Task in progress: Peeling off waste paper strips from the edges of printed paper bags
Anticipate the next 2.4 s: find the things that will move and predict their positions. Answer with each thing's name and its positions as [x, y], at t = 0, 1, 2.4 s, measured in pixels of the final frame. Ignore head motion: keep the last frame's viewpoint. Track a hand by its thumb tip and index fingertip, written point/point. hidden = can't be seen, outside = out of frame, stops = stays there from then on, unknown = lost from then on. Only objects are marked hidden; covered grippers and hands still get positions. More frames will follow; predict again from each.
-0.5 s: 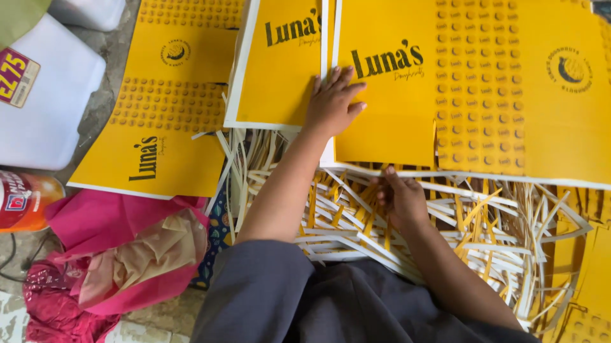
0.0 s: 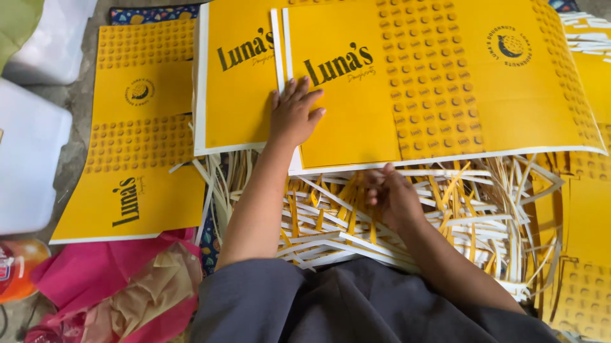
yellow printed paper bag sheet: [441, 81] [423, 99] [375, 112]
left hand: [323, 110]/[323, 92] [277, 113]/[283, 97] [366, 102]/[368, 73]
right hand: [386, 164]/[374, 170] [444, 174]/[443, 185] [476, 228]/[459, 224]

